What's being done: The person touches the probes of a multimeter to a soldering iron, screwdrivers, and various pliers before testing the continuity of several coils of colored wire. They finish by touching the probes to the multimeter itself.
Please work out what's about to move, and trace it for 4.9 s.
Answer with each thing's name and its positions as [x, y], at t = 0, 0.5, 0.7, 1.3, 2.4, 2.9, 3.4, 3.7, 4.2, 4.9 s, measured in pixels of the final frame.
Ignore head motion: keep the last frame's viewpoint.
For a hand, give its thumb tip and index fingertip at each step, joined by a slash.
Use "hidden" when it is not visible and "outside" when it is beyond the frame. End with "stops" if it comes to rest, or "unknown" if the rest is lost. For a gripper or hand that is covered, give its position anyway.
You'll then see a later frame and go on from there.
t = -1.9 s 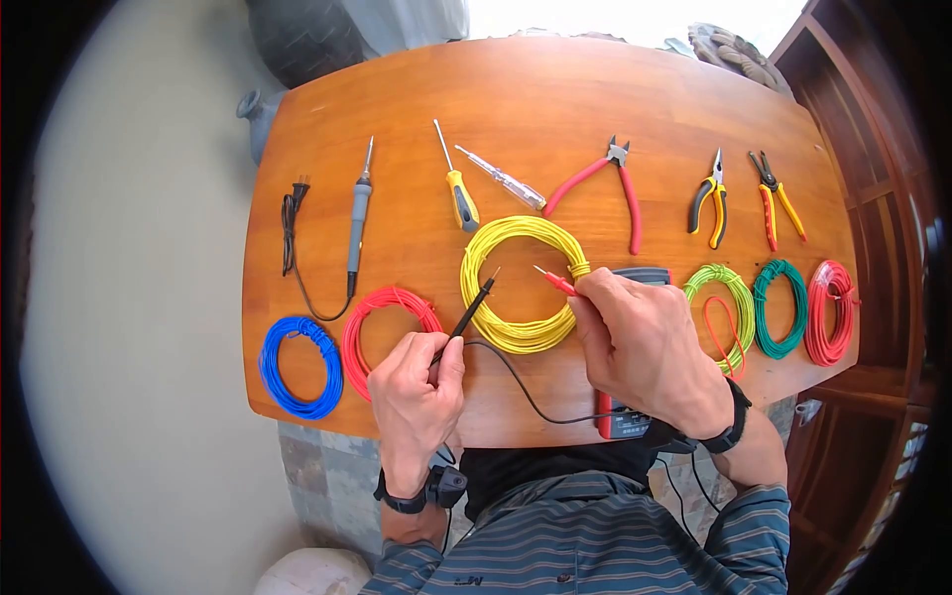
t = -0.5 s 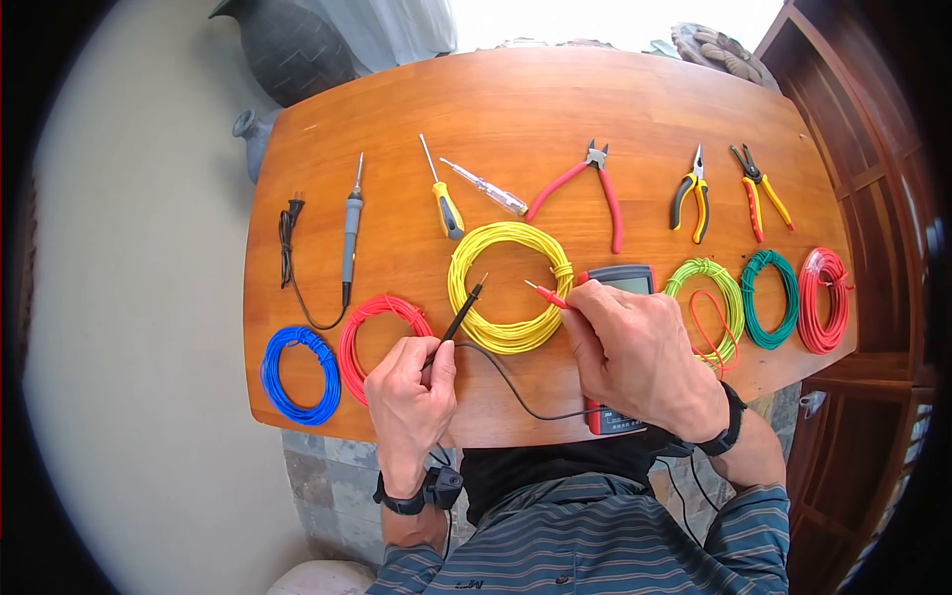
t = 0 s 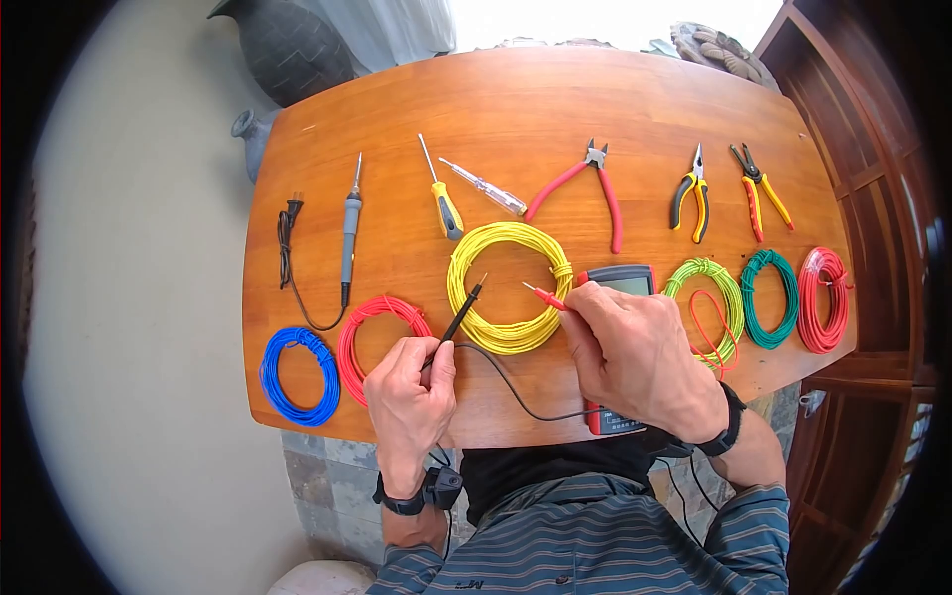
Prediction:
black multimeter probe: [461, 315] [462, 315] [461, 315] [461, 315] [462, 315] [461, 314] [458, 317] [389, 295] [448, 304] [319, 194]
red multimeter probe: [552, 300] [553, 300] [553, 300] [553, 302] [551, 308] [554, 307] [608, 276] [679, 211] [687, 190] [447, 163]

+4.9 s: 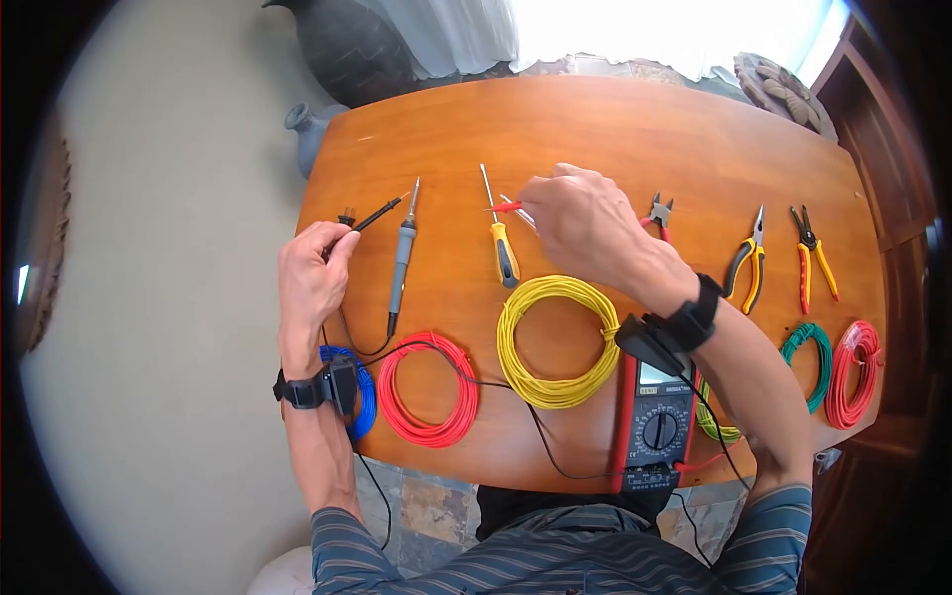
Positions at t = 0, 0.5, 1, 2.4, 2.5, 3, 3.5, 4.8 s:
black multimeter probe: [372, 219] [381, 217] [476, 219] [575, 199] [582, 198] [600, 199] [728, 241] [799, 227]
red multimeter probe: [510, 207] [512, 211] [557, 193] [744, 203] [764, 210] [770, 239] [804, 242] [813, 242]
clear tester screwdriver: [525, 217] [525, 217] [525, 217] [565, 246] [567, 245] [575, 218] stops
left hand: [349, 235]/[345, 238] [361, 231]/[356, 233] [451, 231]/[444, 232] [560, 219]/[542, 217] [565, 217]/[548, 214] [579, 216]/[562, 211] [703, 240]/[689, 238] [783, 240]/[768, 235]
right hand: [540, 210]/[538, 212] [544, 212]/[541, 215] [591, 211]/[587, 202] [760, 220]/[759, 221] [780, 228]/[777, 228] [787, 251]/[780, 251] [817, 257]/[811, 261] [812, 255]/[815, 264]

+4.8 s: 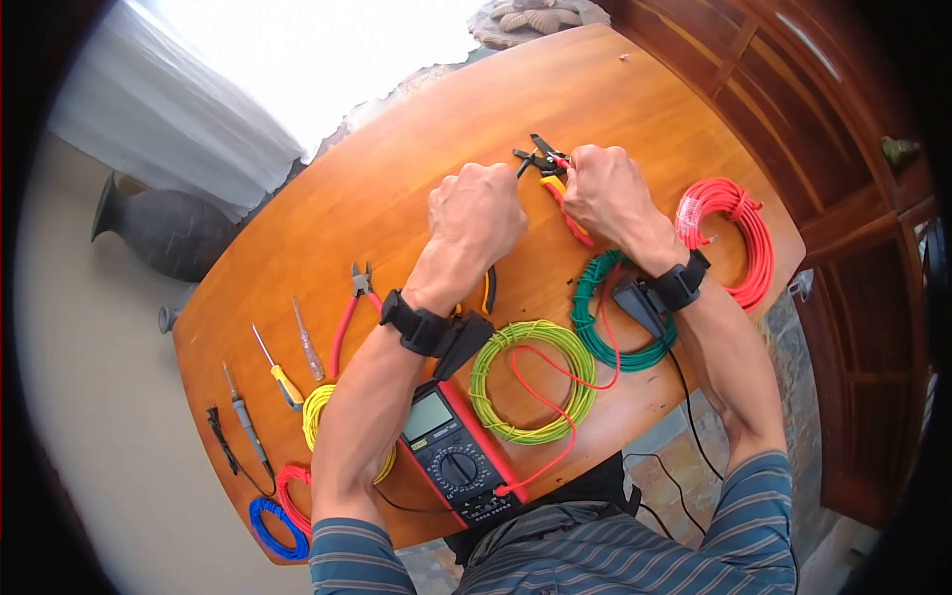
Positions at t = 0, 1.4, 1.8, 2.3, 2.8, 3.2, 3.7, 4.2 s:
black multimeter probe: [524, 167] [621, 284] [626, 287] [628, 289] [650, 275] [698, 244] [703, 250] [705, 260]
red multimeter probe: [559, 162] [791, 234] [768, 224] stops
left hand: [509, 196]/[490, 206] [606, 302]/[584, 304] [601, 310]/[579, 310] [603, 311]/[584, 312] [630, 297]/[613, 298] [681, 259]/[661, 261] [686, 266]/[668, 268] [688, 277]/[670, 277]
right hand: [565, 178]/[581, 180] [797, 245]/[784, 249] [774, 238]/[766, 245] stops

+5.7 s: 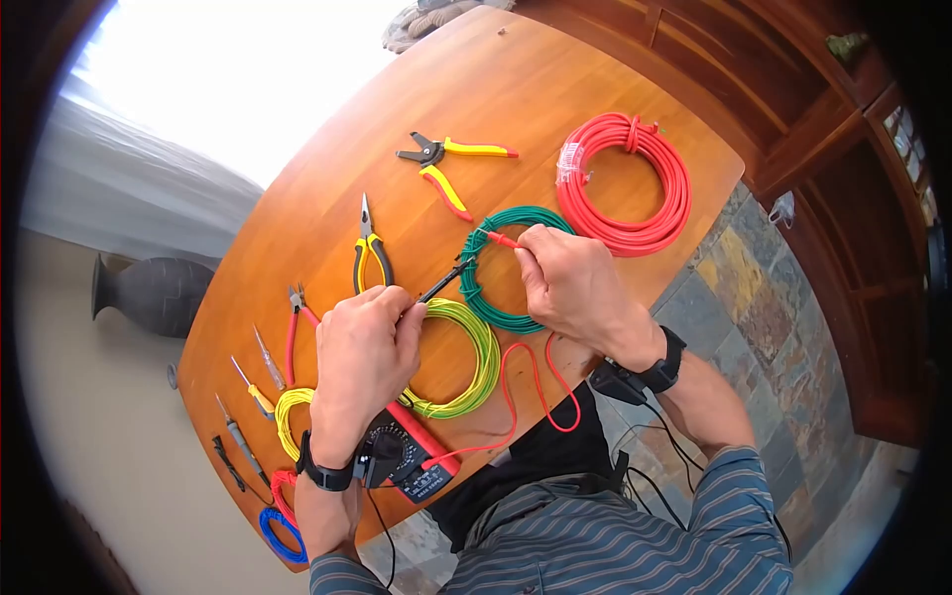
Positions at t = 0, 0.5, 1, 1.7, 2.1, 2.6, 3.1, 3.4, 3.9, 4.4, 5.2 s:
black multimeter probe: [440, 286] [445, 287] [446, 285] [449, 284] [450, 284] [451, 286] [453, 286] [454, 287] [456, 293] [458, 298] [450, 300]

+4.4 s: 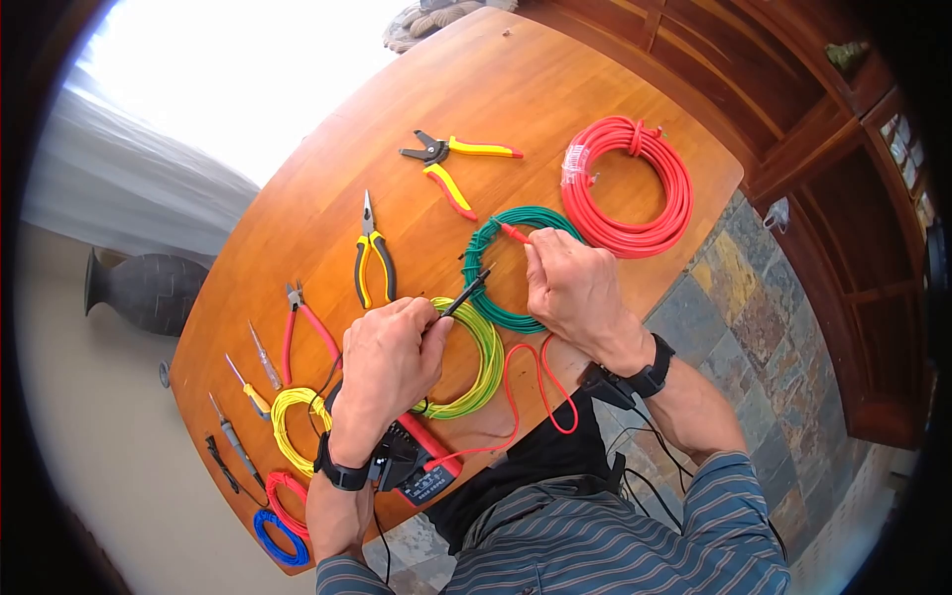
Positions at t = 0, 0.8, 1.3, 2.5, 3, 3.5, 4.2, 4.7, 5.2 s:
black multimeter probe: [463, 297] [454, 298] [454, 299] [449, 310] [442, 318] [443, 317] [440, 325] [439, 332] [309, 370]
red multimeter probe: [516, 234] [517, 231] [516, 231] [517, 235] [517, 234] [515, 234] [516, 234] [520, 235] [518, 258]
left hand: [445, 322]/[426, 333] [438, 328]/[419, 339] [438, 328]/[420, 339] [431, 341]/[414, 348] [424, 349]/[407, 356] [424, 348]/[408, 352] unknown
right hand: [532, 254]/[535, 247] [532, 249]/[537, 248] [533, 251]/[537, 248] [533, 252]/[536, 250] [532, 252]/[537, 251] [528, 249]/[536, 249] [527, 247]/[538, 250] [534, 248]/[545, 254] [534, 267]/[542, 271]

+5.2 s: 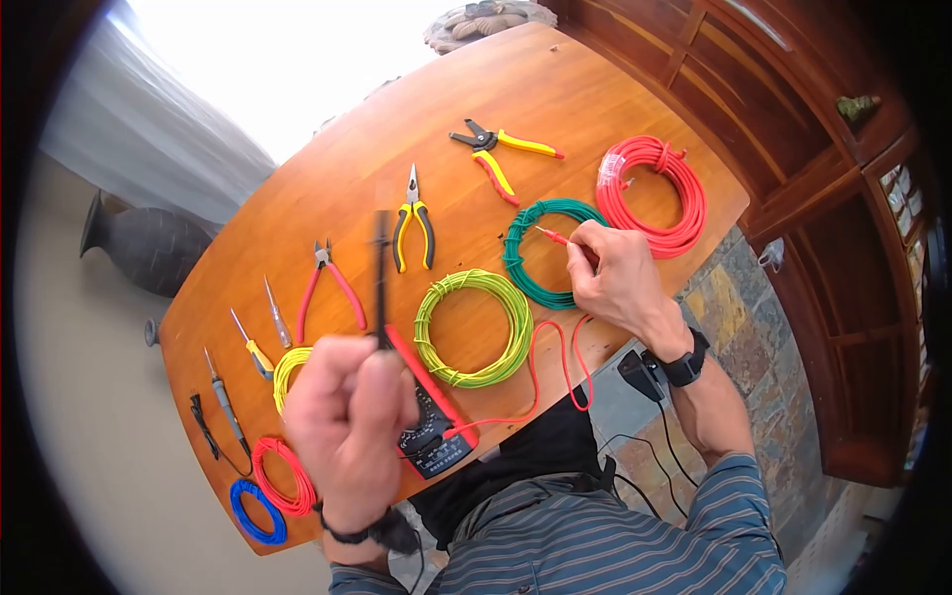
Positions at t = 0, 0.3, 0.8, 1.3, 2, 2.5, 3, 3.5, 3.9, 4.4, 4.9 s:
black multimeter probe: [381, 290] hidden hidden hidden [341, 501] [226, 523] [176, 452] [208, 379] [218, 352] [250, 308] [247, 292]
red multimeter probe: [559, 239] [562, 230] [573, 234] [548, 247] [494, 275] [280, 376] [183, 360] [248, 322] [275, 262] [329, 235] [362, 179]
left hand: [388, 357]/[398, 370] outside outside unknown

